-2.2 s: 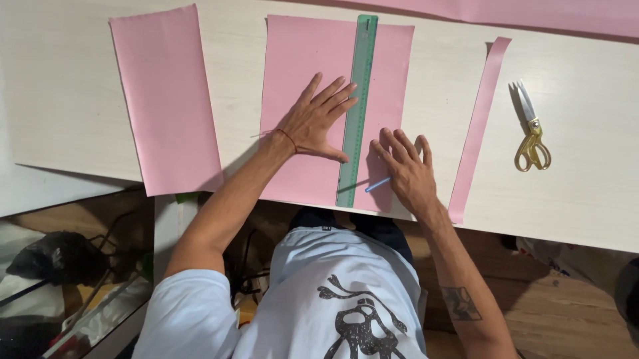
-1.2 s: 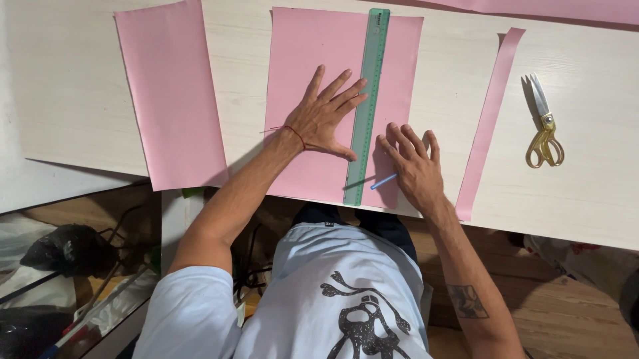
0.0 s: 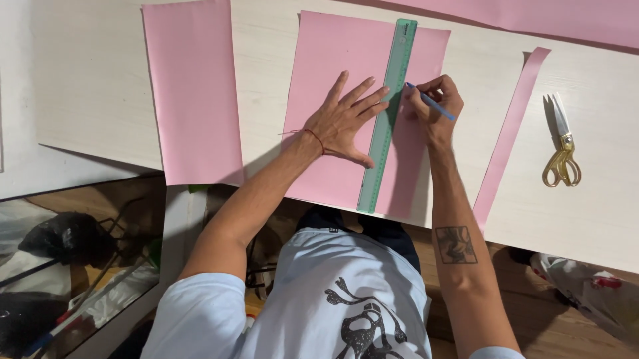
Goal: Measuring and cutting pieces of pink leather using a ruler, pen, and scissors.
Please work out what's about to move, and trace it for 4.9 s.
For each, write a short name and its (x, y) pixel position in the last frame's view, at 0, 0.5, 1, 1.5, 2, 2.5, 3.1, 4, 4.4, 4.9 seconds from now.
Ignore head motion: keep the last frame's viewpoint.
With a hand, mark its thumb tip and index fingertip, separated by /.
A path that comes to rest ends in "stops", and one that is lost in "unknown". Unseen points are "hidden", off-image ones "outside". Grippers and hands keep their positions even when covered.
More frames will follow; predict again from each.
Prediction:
green ruler: (386, 117) (386, 117) (386, 117) (386, 117) (344, 107) (275, 86) stops
blue pen: (430, 102) (428, 85) (426, 52) (391, 251) (378, 217) (594, 173) (604, 139) stops
gold-handled scissors: (564, 143) (564, 143) (564, 143) (564, 143) (564, 143) (564, 143) (567, 144) (439, 243) (401, 217) (401, 209)
wide pink leather sheet: (360, 116) (360, 116) (360, 116) (360, 116) (360, 116) (360, 116) (360, 116) (383, 89) (379, 101) (379, 104)
left hand: (371, 175)/(383, 102) (369, 173)/(385, 103) (366, 171)/(381, 104) (370, 171)/(385, 100) (336, 160)/(347, 96) (306, 142)/(309, 100) (386, 190)/(387, 162) (398, 184)/(399, 180) stops
right hand: (415, 88)/(423, 91) (416, 69)/(424, 76) (420, 36)/(428, 42) (380, 237)/(386, 234) (404, 202)/(391, 176) (558, 174)/(597, 163) (565, 170)/(568, 166) (433, 259)/(418, 257) (403, 226)/(390, 238) (399, 223)/(392, 233)

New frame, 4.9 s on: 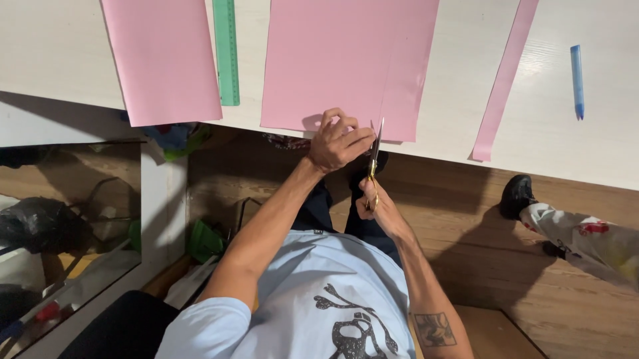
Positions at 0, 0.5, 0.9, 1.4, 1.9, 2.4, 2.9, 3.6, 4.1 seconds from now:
gold-handled scissors: (372, 168) (373, 169) (372, 167) (374, 162) (373, 159) (375, 157) (375, 156) (375, 153) (375, 147)
left hand: (374, 140)/(372, 137) (370, 142)/(371, 139) (370, 145)/(370, 138) (369, 145)/(370, 139) (371, 148)/(370, 141) (369, 152)/(370, 145) stops
right hand: (370, 182)/(363, 195) (368, 184)/(365, 198) (366, 183)/(366, 198) (367, 176)/(364, 192) (368, 174)/(363, 189) (368, 171)/(365, 188) (370, 171)/(365, 187) (369, 168)/(364, 182) (368, 162)/(362, 176)

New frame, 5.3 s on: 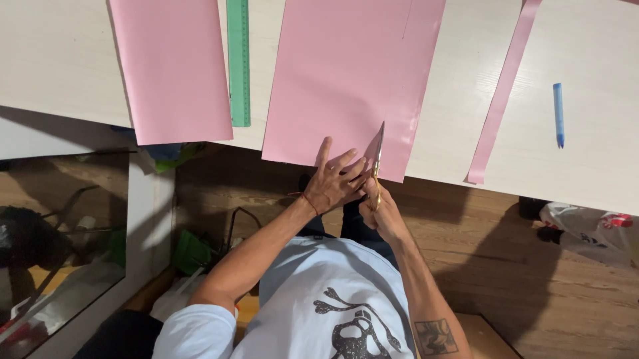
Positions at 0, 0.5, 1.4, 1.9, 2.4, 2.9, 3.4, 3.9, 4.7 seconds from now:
gold-handled scissors: (376, 167) (378, 162) (385, 141) (388, 123) (395, 106) (402, 94) (405, 86) (401, 78) (392, 93)
left hand: (368, 191)/(370, 167) (368, 190)/(374, 167) (367, 190)/(365, 177) (368, 189)/(366, 176) (366, 192)/(367, 180) (369, 199)/(369, 184) (367, 203)/(370, 186) (366, 200)/(369, 184) (361, 146)/(372, 73)
right hand: (372, 179)/(358, 190) (378, 174)/(366, 192) (385, 149)/(362, 170) (388, 131)/(375, 155) (395, 115)/(382, 143) (402, 103)/(388, 130) (405, 95)/(394, 121) (402, 86)/(390, 114) (389, 98)/(379, 122)

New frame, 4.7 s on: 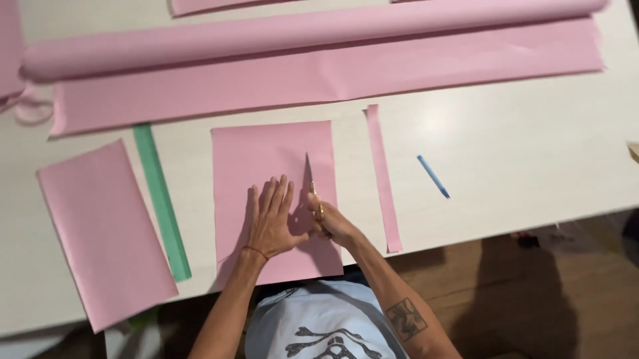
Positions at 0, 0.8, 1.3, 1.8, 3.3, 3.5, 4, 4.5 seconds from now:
gold-handled scissors: (313, 188) (307, 193) (305, 196) (300, 197) (300, 186) (299, 185) (297, 181) (296, 179)
wide pink leather sheet: (277, 200) (248, 203) stops
left hand: (308, 240)/(290, 183) (305, 209)/(287, 173) (288, 207)/(283, 171) (299, 209)/(275, 177) (305, 219)/(272, 182) (306, 218)/(272, 182) (311, 221)/(271, 182) (309, 223)/(271, 182)
right hand: (313, 194)/(314, 214) (305, 200)/(299, 222) (301, 200)/(302, 218) (301, 201)/(297, 226) (300, 194)/(302, 215) (299, 193)/(300, 214) (296, 190)/(298, 209) (297, 187)/(298, 208)

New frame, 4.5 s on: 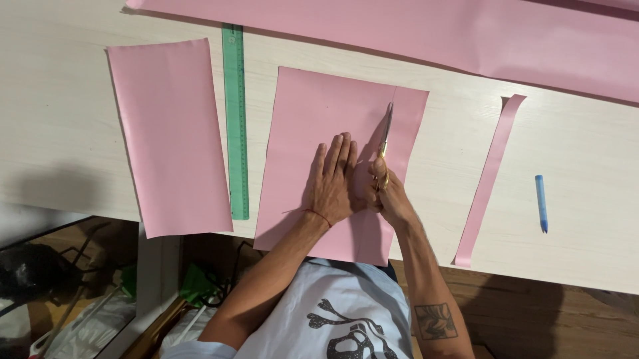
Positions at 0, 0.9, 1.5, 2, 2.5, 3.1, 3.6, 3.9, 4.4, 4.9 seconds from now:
gold-handled scissors: (383, 149) (384, 135) (386, 127) (385, 125) (386, 119) (431, 126) (571, 213) (587, 223) (575, 203) (591, 202)
thin pink leather strip: (487, 182) (487, 182) (487, 182) (487, 182) (487, 182) (487, 182) (487, 182) (487, 182) (487, 182) (464, 177)
wider pink leather strip: hidden hidden hidden hidden hidden (392, 177) (384, 158) (386, 152) (377, 139) (374, 141)
left hand: (374, 200)/(351, 141) (379, 200)/(348, 142) (375, 202)/(348, 142) (375, 201)/(348, 142) (375, 203)/(348, 142) (380, 191)/(360, 130) (381, 167)/(383, 137) (383, 157)/(388, 141) (376, 144)/(381, 113) (370, 145)/(366, 107)
right hand: (383, 159)/(371, 181) (384, 146)/(374, 169) (387, 137)/(379, 161) (386, 134)/(378, 159) (384, 128)/(377, 151) (421, 138)/(410, 157) (549, 218)/(540, 225) (564, 226)/(561, 239) (561, 223)/(581, 223) (455, 156)/(483, 150)

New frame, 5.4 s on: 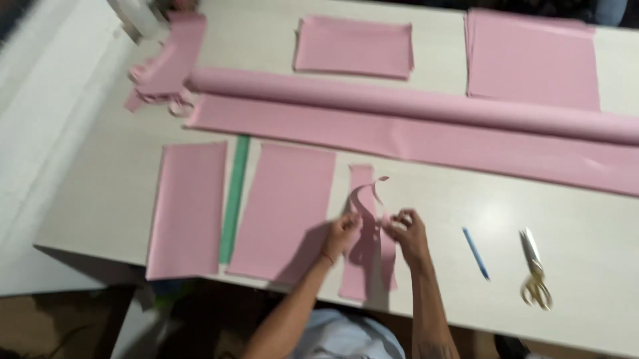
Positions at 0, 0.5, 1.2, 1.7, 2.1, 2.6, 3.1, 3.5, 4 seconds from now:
wide pink leather sheet: (284, 213) (284, 213) (284, 213) (284, 213) (284, 213) (284, 213) (284, 213) (307, 184) (324, 178)
narrower pink leather sheet: (189, 210) (189, 210) (189, 210) (189, 210) (189, 210) (203, 200) (290, 213) (295, 214) (310, 214)
thin pink leather strip: (385, 231) (280, 223) (126, 51) (216, 56) stops
wider pink leather strip: (358, 231) (288, 230) (138, 67) (193, 46) stops
left hand: (359, 221)/(360, 218) (263, 180)/(262, 171) (107, 47)/(103, 35) (159, 117)/(154, 95) (165, 171)/(152, 158) (180, 200)/(175, 182) (274, 218)/(266, 190) (280, 214)/(265, 180) (292, 185)/(283, 191)
right hand: (386, 221)/(395, 215) (287, 237)/(293, 238) (236, 183)/(247, 168) (412, 76)/(456, 38) unknown

